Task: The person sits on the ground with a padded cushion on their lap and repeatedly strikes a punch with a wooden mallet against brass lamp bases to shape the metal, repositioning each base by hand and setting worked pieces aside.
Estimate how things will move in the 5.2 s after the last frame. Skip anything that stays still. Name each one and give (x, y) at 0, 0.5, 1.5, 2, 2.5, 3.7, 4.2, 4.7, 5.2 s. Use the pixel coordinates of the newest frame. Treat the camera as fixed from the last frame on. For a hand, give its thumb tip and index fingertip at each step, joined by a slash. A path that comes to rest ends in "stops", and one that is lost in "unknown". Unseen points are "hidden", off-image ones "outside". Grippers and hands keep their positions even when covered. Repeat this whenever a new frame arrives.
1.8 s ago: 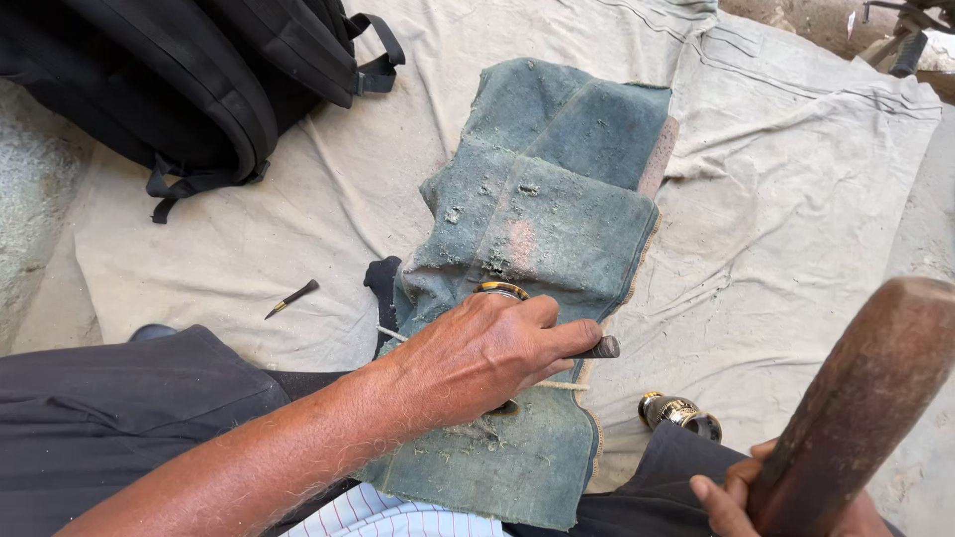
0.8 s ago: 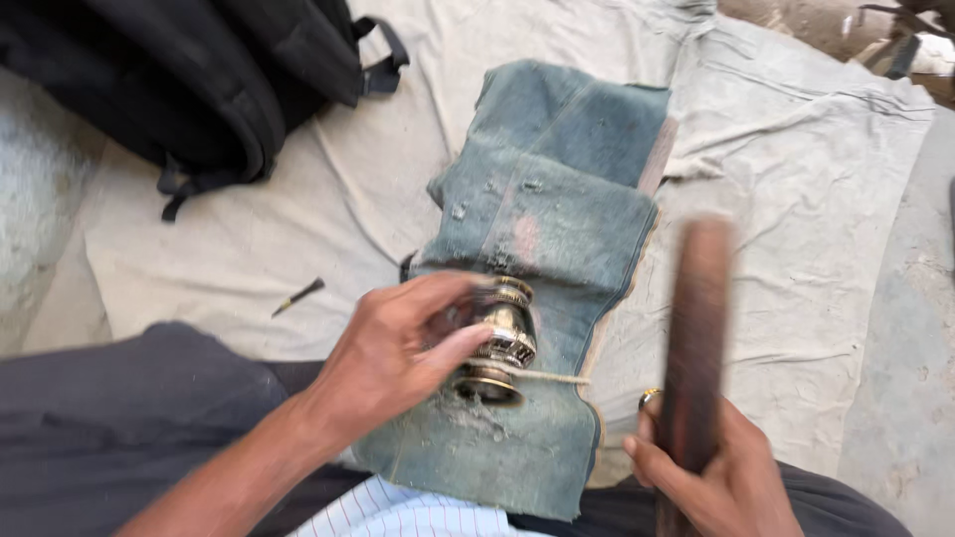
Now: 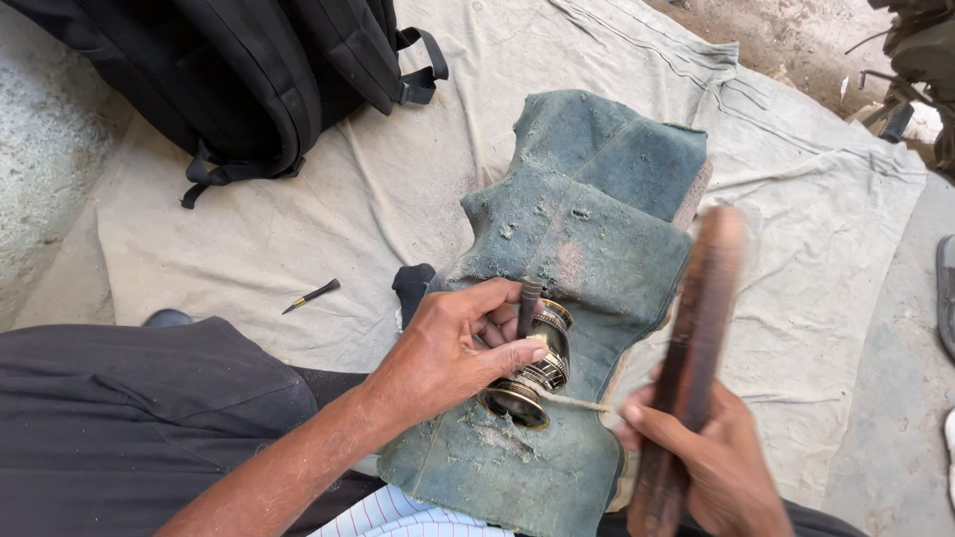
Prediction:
wooden mallet stick: (689, 373) (843, 336) (753, 365) (830, 295) (736, 330) (757, 377) (740, 391) (743, 389) (878, 359)
thick steel punch: (527, 312) (538, 307) (564, 336) (547, 316) (550, 320) (569, 330) (576, 340) (578, 348) (586, 341)
left hand: (540, 353)/(531, 322) (550, 345)/(539, 296) (569, 368)/(571, 315) (554, 352)/(547, 291) (557, 356)/(556, 300) (573, 359)/(572, 310) (573, 367)/(578, 316) (574, 375)/(586, 328) (576, 373)/(588, 322)
right hand: (638, 414)/(652, 373) (768, 435)/(793, 396) (802, 424)/(816, 340) (818, 407)/(808, 322) (817, 385)/(792, 302) (791, 451)/(795, 372) (788, 445)/(797, 367) (775, 457)/(805, 388) (754, 467)/(788, 437)

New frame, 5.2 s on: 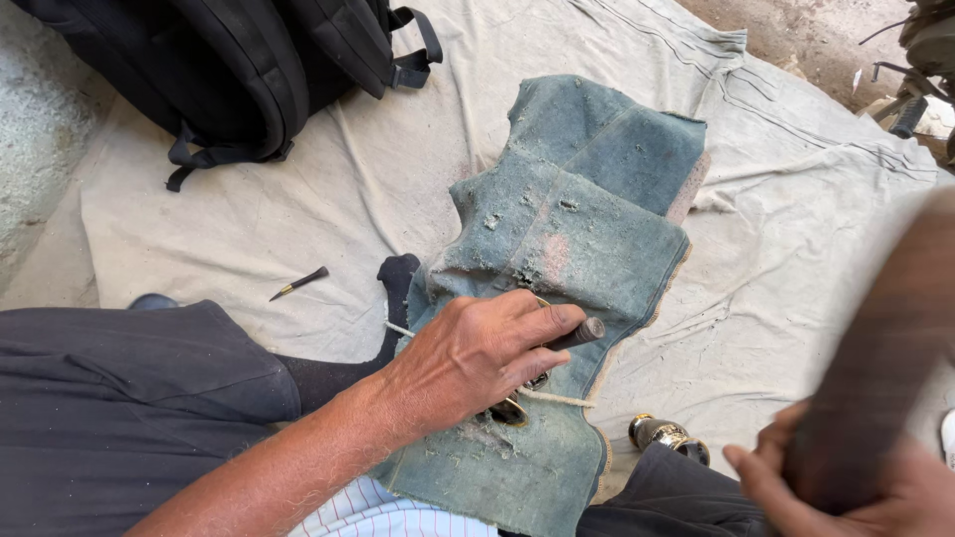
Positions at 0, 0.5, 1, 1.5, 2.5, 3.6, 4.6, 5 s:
wooden mallet stick: (873, 361) (743, 409) (833, 408) (752, 425) (722, 450) (624, 485) (544, 483) (544, 483)
thick steel punch: (573, 336) (575, 345) (581, 350) (584, 355) (597, 364) (544, 331) (494, 451) (455, 362)
engraved brass lamp base: (667, 439) (667, 439) (667, 439) (667, 439) (667, 439) (667, 439) (668, 435) (839, 407)
white rope: (528, 392) (528, 392) (528, 392) (528, 392) (528, 392) (528, 392) (528, 392) (505, 365)
left hand: (562, 368)/(575, 316) (565, 374)/(583, 325) (569, 378)/(583, 335) (568, 379)/(592, 339) (573, 386)/(599, 352) (552, 361)/(573, 322) (520, 429)/(552, 405) (479, 352)/(463, 346)
right hand: (742, 466)/(778, 437) (729, 483)/(756, 454) (716, 484)/(760, 474) (711, 486)/(748, 460) (694, 501)/(731, 480) (656, 497)/(683, 494) (687, 435)/(697, 404) (844, 451)/(879, 415)

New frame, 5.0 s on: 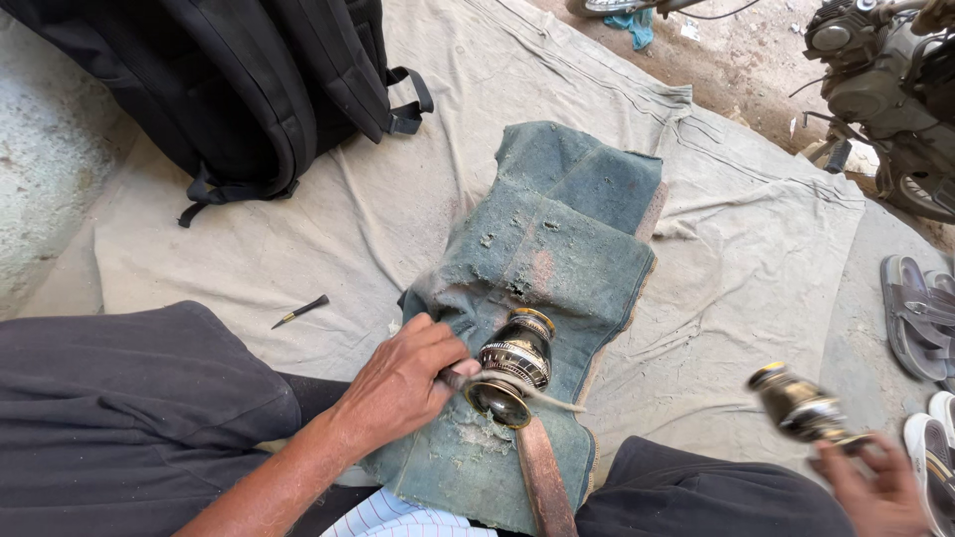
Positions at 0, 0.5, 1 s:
engraved brass lamp base: (513, 365) (513, 365) (497, 347)
engraved brass lamp base: (806, 409) (654, 328) (593, 323)
white rope: (500, 377) (502, 381) (496, 419)
left hand: (475, 367)/(459, 364) (483, 358)/(488, 347) (475, 376)/(490, 350)
right hand: (820, 457)/(846, 420) (661, 400)/(690, 362) (607, 402)/(585, 382)

